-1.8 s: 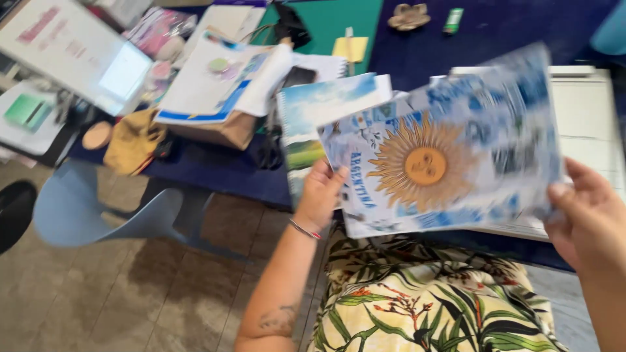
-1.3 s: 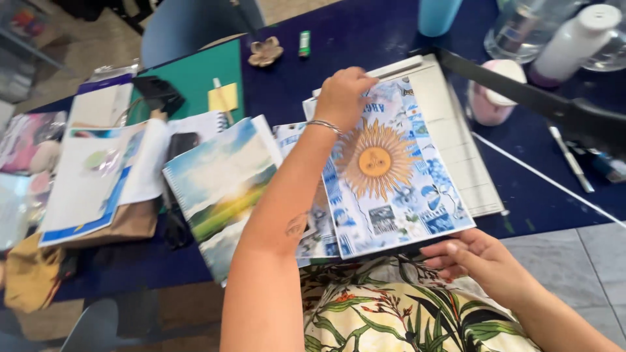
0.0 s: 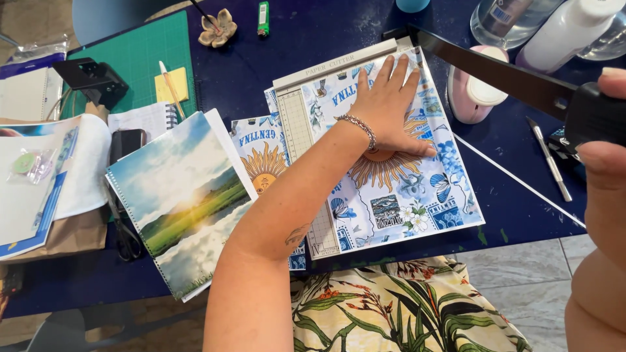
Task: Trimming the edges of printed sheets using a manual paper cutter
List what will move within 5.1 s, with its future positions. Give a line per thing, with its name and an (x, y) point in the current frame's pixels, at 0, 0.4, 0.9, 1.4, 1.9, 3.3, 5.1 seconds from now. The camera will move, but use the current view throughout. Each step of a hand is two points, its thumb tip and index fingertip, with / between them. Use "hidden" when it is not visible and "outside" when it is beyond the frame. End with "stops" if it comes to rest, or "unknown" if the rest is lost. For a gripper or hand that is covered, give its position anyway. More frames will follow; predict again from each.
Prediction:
black paper cutter blade arm: hidden hidden hidden hidden (538, 109) (465, 175) hidden
left hand: (435, 156)/(418, 69) (435, 155)/(416, 69) (436, 155)/(417, 68) (450, 167)/(429, 80) (458, 185)/(433, 94) (460, 187)/(431, 88) (192, 263)/(169, 251)

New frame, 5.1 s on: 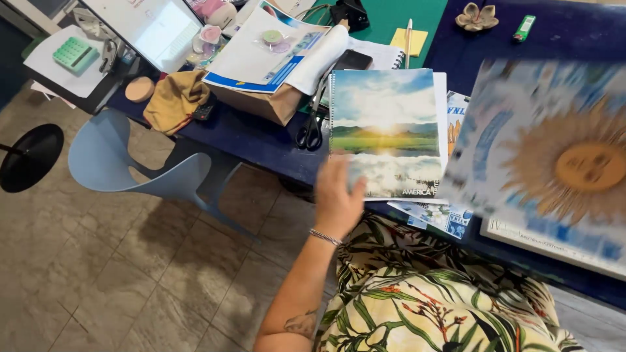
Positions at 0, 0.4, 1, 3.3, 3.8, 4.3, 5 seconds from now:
Argentina sun printed sheet: hidden (590, 79) (422, 53) (415, 119) stops
landscape notebook cover: (383, 134) (389, 131) (276, 146) (568, 195) (563, 191) stops
blue patterned paper strip: hidden hidden hidden hidden (584, 253) (546, 246) (546, 242)
left hand: (368, 177)/(354, 158) (347, 168)/(324, 152) (236, 194)/(233, 181) (493, 197)/(487, 166) (470, 262)/(479, 239) (442, 262)/(447, 232) (431, 268)/(443, 234)

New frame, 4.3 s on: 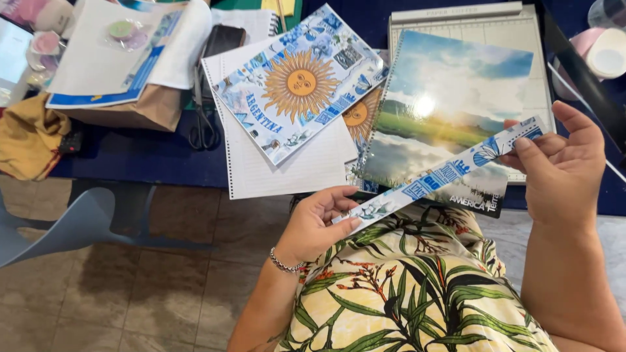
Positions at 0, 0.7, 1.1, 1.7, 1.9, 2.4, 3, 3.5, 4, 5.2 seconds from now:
blue patterned paper strip: (440, 176) (441, 171) (447, 172) (446, 172) (440, 172) (431, 171) (436, 172) (411, 165) hidden hidden
left hand: (357, 223)/(357, 191) (351, 231)/(354, 194) (341, 220)/(353, 198) (347, 227)/(351, 198) (344, 223)/(347, 196) (333, 210)/(337, 191) (336, 217)/(342, 206) (400, 183)/(409, 160) (397, 201)/(408, 183) (398, 213)/(414, 192)
right hand: (521, 139)/(555, 112) (522, 139)/(552, 110) (525, 139)/(530, 120) (524, 141)/(518, 123) (521, 142)/(553, 114) (513, 148)/(550, 116) (516, 145)/(551, 117) (415, 178)/(426, 159) (415, 188)/(426, 192) (423, 200)/(432, 204)

